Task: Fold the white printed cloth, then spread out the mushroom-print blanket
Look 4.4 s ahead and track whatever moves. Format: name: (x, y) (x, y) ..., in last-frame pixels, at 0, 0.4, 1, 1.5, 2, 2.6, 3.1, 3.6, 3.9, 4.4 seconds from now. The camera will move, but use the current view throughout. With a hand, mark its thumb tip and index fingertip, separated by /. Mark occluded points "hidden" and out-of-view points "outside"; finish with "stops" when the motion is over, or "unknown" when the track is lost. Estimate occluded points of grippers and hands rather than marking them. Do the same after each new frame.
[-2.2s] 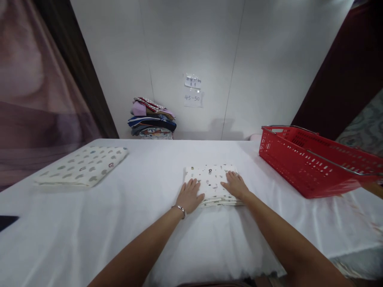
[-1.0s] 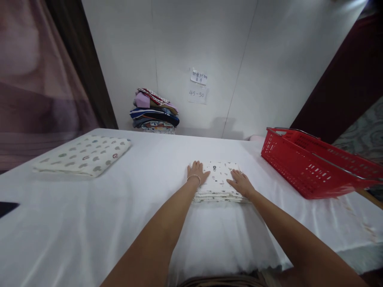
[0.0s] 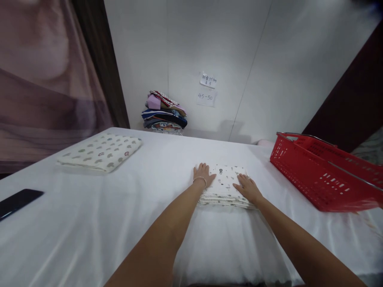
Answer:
right hand: (235, 185)/(237, 177) (234, 184)/(236, 176) (233, 184)/(236, 175) (234, 172)/(238, 166) (233, 173)/(236, 167) (230, 185)/(231, 178) (229, 200)/(229, 185) (233, 183)/(232, 175) (226, 196)/(225, 186) (243, 200)/(237, 196)

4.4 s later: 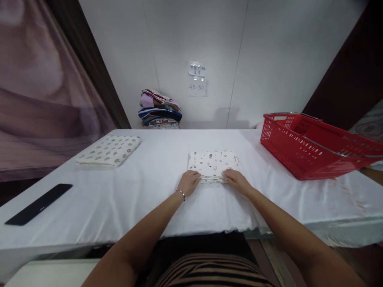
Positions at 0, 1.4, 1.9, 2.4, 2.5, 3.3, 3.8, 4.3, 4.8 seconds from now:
left hand: (200, 178)/(202, 176) (205, 176)/(203, 177) (205, 177)/(202, 179) (204, 178)/(203, 178) (203, 178)/(203, 179) (201, 179)/(204, 178) (201, 179)/(204, 179) (200, 180)/(204, 178) (186, 177)/(187, 178)
right hand: (225, 177)/(221, 175) (221, 174)/(220, 177) (222, 177)/(219, 177) (221, 179)/(218, 178) (221, 178)/(218, 178) (250, 174)/(247, 175) (240, 174)/(245, 180) stops

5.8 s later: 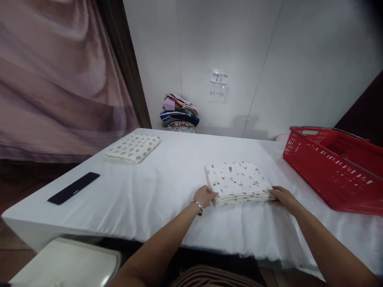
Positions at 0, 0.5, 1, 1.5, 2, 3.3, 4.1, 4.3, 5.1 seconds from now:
folded white cloth with small prints: (238, 182) (238, 182) (238, 183) (218, 182) stops

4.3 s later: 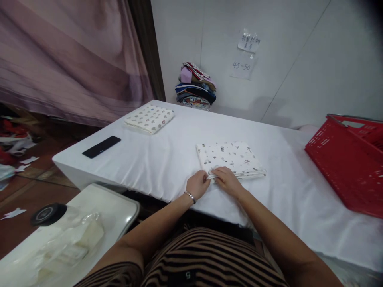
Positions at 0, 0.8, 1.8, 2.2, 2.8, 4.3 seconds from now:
folded white cloth with small prints: (229, 159) (228, 160) (229, 160) (229, 160) (228, 161) (220, 164)
left hand: (209, 180)/(207, 178) (207, 178)/(209, 180) (206, 176)/(208, 179) (204, 173)/(206, 173) (203, 163)/(203, 160) unknown
right hand: (216, 178)/(210, 173) (218, 177)/(213, 174) (213, 179)/(208, 178) (213, 179)/(208, 180) (211, 178)/(207, 179) (230, 147)/(234, 142)

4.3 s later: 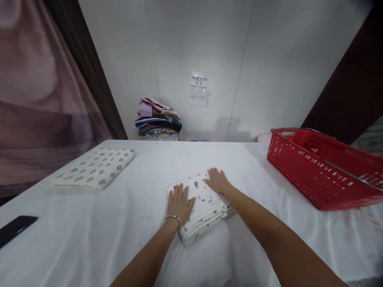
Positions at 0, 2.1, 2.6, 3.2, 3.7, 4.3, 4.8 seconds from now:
folded white cloth with small prints: (200, 203) (209, 199) (207, 199) (222, 198) (223, 197) (216, 199) (207, 202)
right hand: (206, 180)/(209, 171) (228, 189)/(230, 180) unknown

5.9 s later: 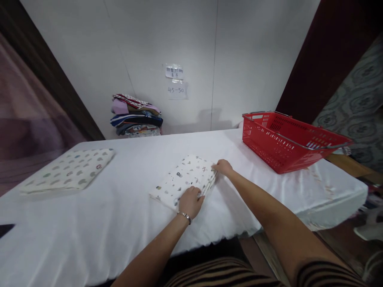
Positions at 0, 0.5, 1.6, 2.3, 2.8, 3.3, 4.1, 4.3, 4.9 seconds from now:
left hand: (202, 197)/(201, 195) (202, 197)/(201, 195) (202, 197)/(200, 196) (199, 196)/(204, 188) (200, 193)/(203, 188) (202, 196)/(204, 190) (200, 188)/(202, 182) (200, 188)/(203, 183) (205, 191)/(206, 191)
right hand: (213, 167)/(216, 168) (215, 165)/(215, 165) (218, 168)/(218, 167) (219, 166)/(217, 164) (219, 166)/(216, 164) (220, 166)/(217, 164) (215, 177)/(212, 176) (214, 176)/(212, 176) (218, 179)/(213, 179)

